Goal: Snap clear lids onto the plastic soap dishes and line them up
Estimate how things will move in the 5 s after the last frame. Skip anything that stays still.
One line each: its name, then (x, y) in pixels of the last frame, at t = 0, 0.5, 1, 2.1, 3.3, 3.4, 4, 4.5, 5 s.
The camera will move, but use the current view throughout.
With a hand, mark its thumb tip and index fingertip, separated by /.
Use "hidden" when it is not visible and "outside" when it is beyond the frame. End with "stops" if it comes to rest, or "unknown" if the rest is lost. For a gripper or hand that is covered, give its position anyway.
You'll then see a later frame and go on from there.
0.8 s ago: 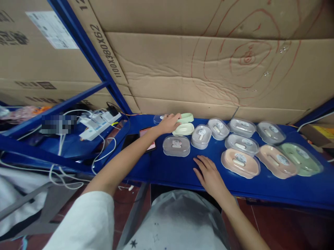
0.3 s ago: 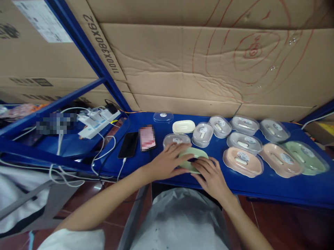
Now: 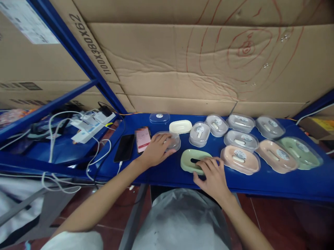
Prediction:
green soap dish base: (195, 161) (193, 161) (193, 161) (175, 170) (189, 153) (189, 153) (191, 156) (190, 155) (189, 155)
cream soap dish drain insert: (181, 127) (186, 122) (194, 151) (193, 151) hidden hidden hidden hidden hidden
clear lid with sticker: (160, 118) (160, 118) (160, 118) (160, 118) (161, 118) (162, 117) (190, 152) (189, 152) (187, 153)
left hand: (176, 148)/(175, 140) (183, 127)/(183, 125) (192, 162)/(194, 159) (165, 179)/(168, 177) (162, 122)/(165, 113) (164, 120)/(166, 114) (189, 161)/(194, 154) (185, 164)/(189, 152) (184, 163)/(187, 151)
right hand: (196, 170)/(196, 166) (194, 168)/(193, 160) (200, 165)/(198, 153) (198, 165)/(195, 158) (197, 166)/(194, 157) (197, 166)/(194, 157) (198, 165)/(200, 149) (198, 165)/(194, 151) (198, 166)/(193, 152)

